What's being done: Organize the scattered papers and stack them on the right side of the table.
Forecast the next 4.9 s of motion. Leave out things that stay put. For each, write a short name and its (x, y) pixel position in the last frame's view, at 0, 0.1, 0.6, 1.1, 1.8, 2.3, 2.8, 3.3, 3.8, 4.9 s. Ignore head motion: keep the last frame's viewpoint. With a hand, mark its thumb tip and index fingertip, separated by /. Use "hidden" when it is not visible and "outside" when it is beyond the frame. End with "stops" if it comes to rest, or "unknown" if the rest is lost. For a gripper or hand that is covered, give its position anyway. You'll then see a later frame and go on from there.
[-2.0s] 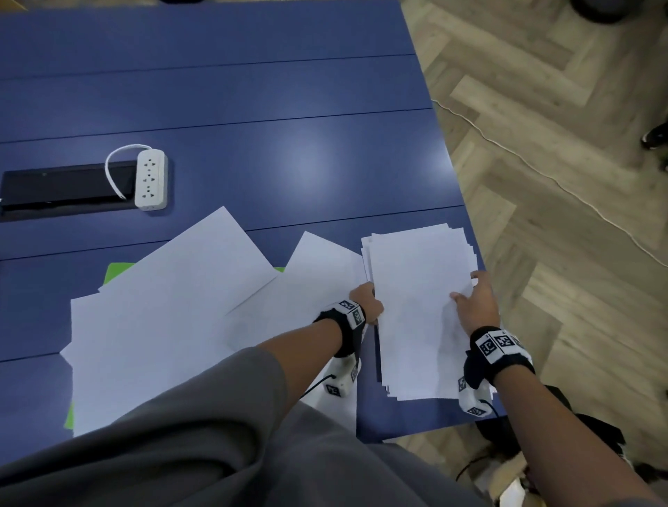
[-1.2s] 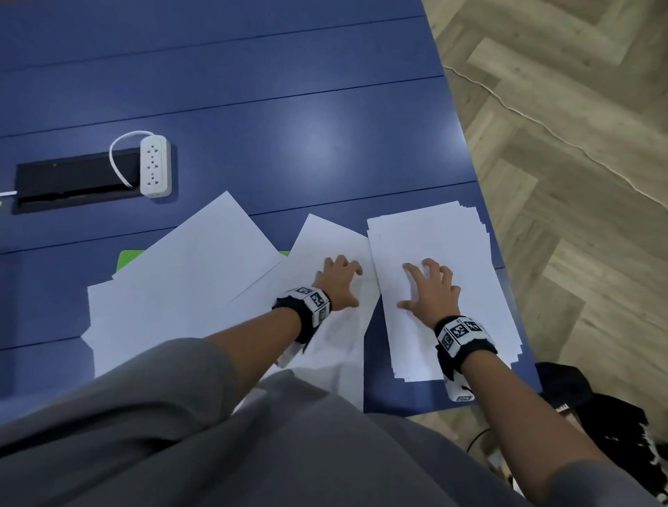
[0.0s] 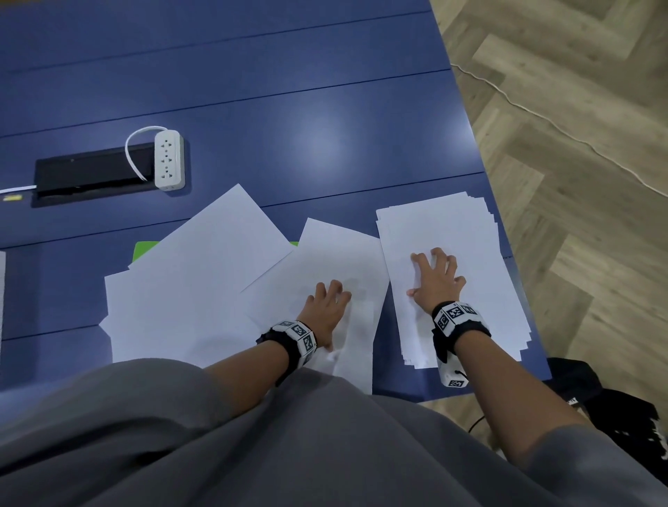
white paper sheet: (324, 322) (323, 323) (336, 321) (276, 256) (213, 302) (226, 304) (255, 309) (246, 310) (285, 301) (440, 279)
white paper sheet: (334, 272) (334, 272) (334, 272) (333, 303) (309, 300) (300, 246) (203, 278) (231, 310) (272, 301) (438, 275)
left hand: (332, 354)/(341, 299) (331, 352)/(341, 300) (328, 311)/(340, 289) (239, 214)/(236, 209) (160, 266)/(137, 269) (183, 278)/(155, 268) (212, 284)/(207, 271) (197, 259)/(225, 272) (243, 291)/(247, 267) (397, 305)/(403, 284)
right hand: (411, 291)/(415, 259) (412, 291)/(414, 259) (415, 295)/(413, 269) (345, 348)/(353, 307) (342, 394)/(328, 350) (349, 267)/(348, 258) (287, 320)/(245, 304) (263, 383)/(258, 350) (326, 279)/(352, 256) (471, 288)/(505, 255)

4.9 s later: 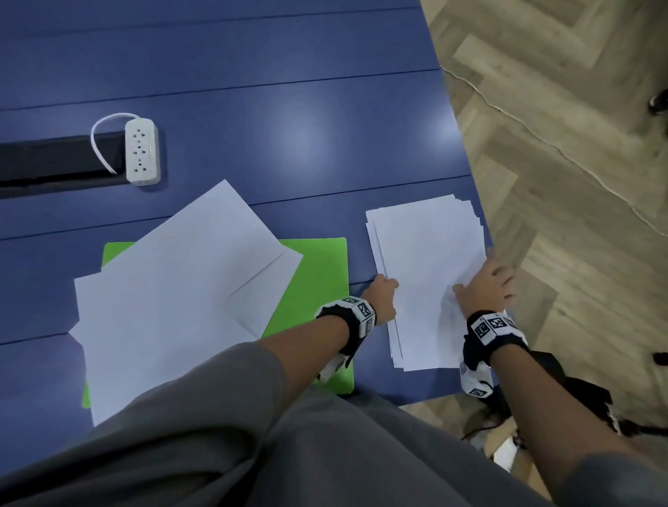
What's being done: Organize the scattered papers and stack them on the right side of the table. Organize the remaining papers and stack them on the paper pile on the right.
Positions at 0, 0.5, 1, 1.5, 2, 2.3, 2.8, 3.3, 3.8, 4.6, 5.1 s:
white paper sheet: (190, 263) (190, 263) (194, 261) (198, 261) (262, 190) (231, 215) (246, 311) (247, 294) (254, 303) (362, 277) (420, 282)
white paper sheet: (261, 293) (261, 293) (261, 293) (261, 293) (253, 301) (264, 314) (256, 180) (216, 299) (234, 307) (361, 277) (421, 279)
left hand: (387, 308)/(393, 287) (328, 280)/(339, 258) (262, 285)/(243, 239) (239, 268)/(247, 247) (210, 208)/(213, 197) (161, 212)/(168, 204) (197, 278)/(204, 277) (199, 266)/(206, 264) (223, 278)/(221, 266) (339, 270)/(334, 261) (375, 288)/(361, 257)
right hand: (459, 291)/(491, 259) (395, 293)/(402, 262) (388, 299)/(401, 265) (326, 285)/(328, 267) (274, 283)/(303, 258) (306, 269)/(307, 259) (331, 192)/(326, 179) (299, 312)/(265, 325) (305, 338)/(279, 342) (405, 275)/(413, 259) (441, 278)/(455, 250)

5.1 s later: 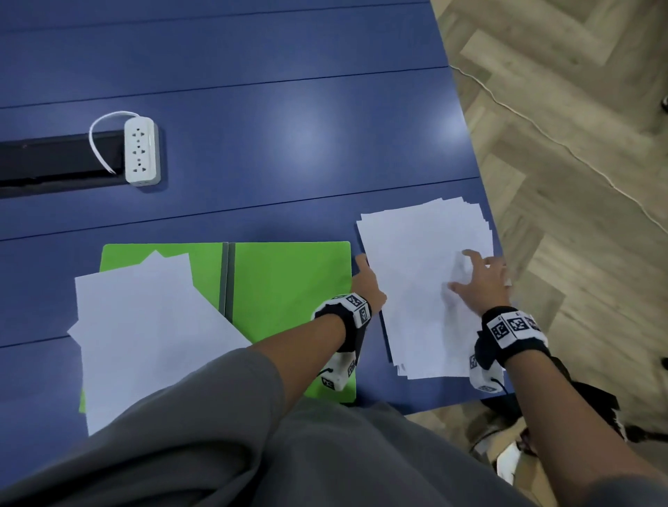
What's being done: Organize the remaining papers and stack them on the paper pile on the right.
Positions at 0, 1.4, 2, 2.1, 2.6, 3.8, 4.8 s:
small bunch of white sheets: (148, 332) (161, 338) (208, 320) (213, 318) (252, 310) (301, 279) (429, 291)
left hand: (380, 294)/(365, 261) (240, 354)/(196, 323) (247, 342)/(247, 312) (261, 345)/(256, 315) (213, 308)/(166, 293) (251, 308)/(248, 296) (388, 292)/(379, 285)
right hand: (448, 284)/(463, 256) (397, 308)/(401, 273) (259, 301)/(262, 308) (255, 304)/(263, 307) (299, 311)/(287, 290) (332, 291)/(327, 287) (457, 286)/(468, 274)

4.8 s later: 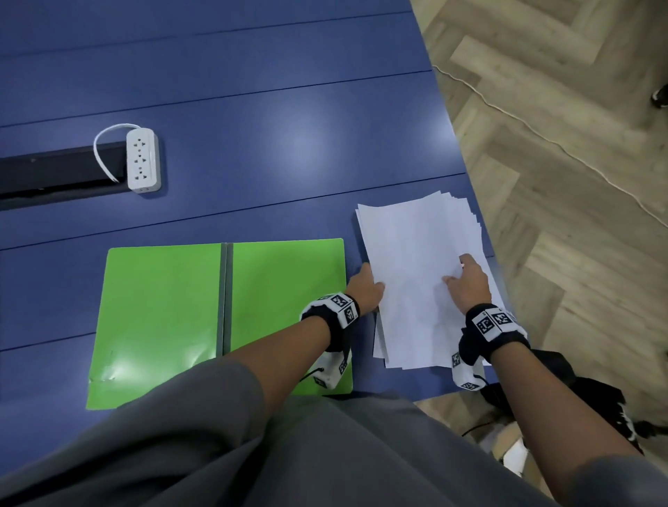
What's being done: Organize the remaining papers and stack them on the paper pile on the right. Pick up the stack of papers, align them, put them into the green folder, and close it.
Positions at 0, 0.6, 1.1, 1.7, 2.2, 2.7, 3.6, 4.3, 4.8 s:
stack of white papers: (436, 281) (426, 282) (425, 286) (431, 292) (365, 273) (269, 307) (146, 226) (164, 270) (174, 277)
left hand: (380, 284)/(372, 278) (393, 294)/(366, 275) (401, 288)/(369, 278) (405, 303)/(398, 276) (333, 288)/(327, 241) (236, 321)/(219, 282) (97, 282)/(54, 243) (128, 295)/(116, 267) (137, 293)/(118, 266)
right hand: (447, 277)/(457, 265) (447, 280)/(490, 269) (439, 280)/(471, 283) (438, 294)/(467, 284) (394, 278)/(410, 269) (296, 297)/(309, 272) (214, 250)/(211, 239) (213, 283)/(217, 260) (221, 272)/(217, 249)

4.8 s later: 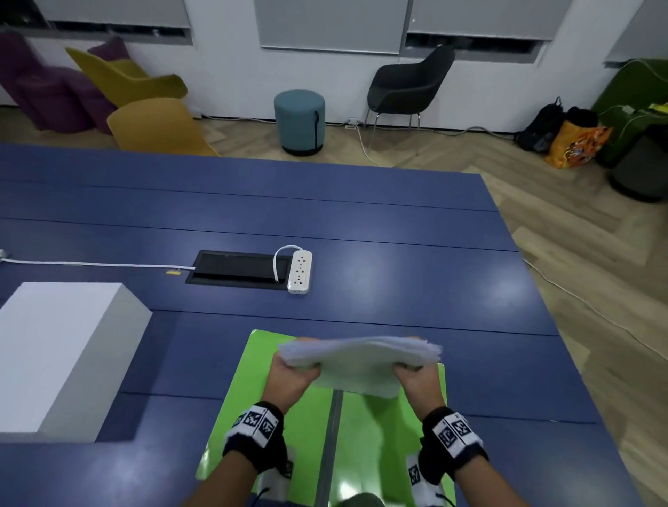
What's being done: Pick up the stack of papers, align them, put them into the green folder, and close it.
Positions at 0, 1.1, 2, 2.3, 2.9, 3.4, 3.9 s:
stack of white papers: (360, 363) (313, 313) (354, 343) (365, 349) (346, 394) (354, 382) (352, 392)
left hand: (319, 370)/(315, 345) (332, 337)/(323, 317) (294, 381)/(277, 351) (298, 385)/(287, 372) (291, 399)/(276, 374) (293, 389)/(277, 359) (285, 407)/(272, 380)
right hand: (395, 368)/(395, 349) (375, 340)/(365, 341) (407, 364)/(409, 353) (418, 379)/(422, 376) (407, 403)/(414, 383) (419, 387)/(427, 364) (421, 404)/(426, 382)

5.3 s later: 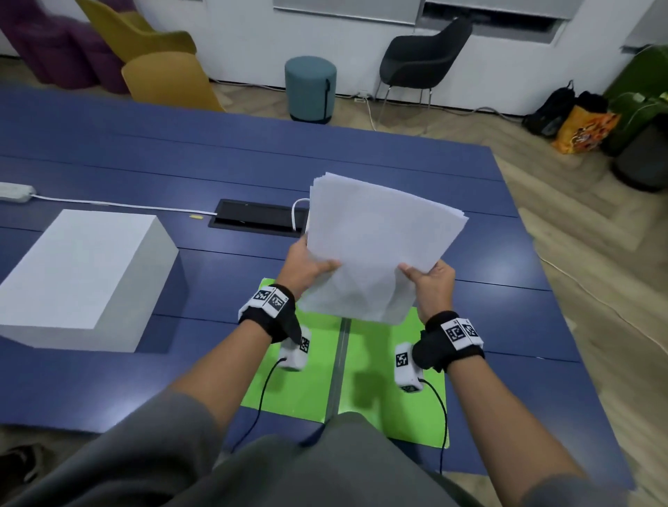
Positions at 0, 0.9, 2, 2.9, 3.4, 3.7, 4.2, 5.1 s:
stack of white papers: (376, 249) (377, 276) (365, 269) (378, 271) (372, 267) (360, 325) (366, 256) (363, 267)
left hand: (341, 265)/(322, 237) (338, 273)/(341, 250) (336, 273)/(330, 255) (350, 265)/(354, 251) (318, 267)/(299, 254) (323, 309)/(313, 297) (315, 261)/(306, 253) (311, 259)/(309, 249)
right hand: (402, 267)/(407, 258) (405, 285)/(406, 273) (395, 281)/(393, 271) (417, 277)/(424, 269) (419, 284)/(424, 273) (410, 314)/(411, 304) (417, 271)/(425, 258) (416, 263)/(419, 251)

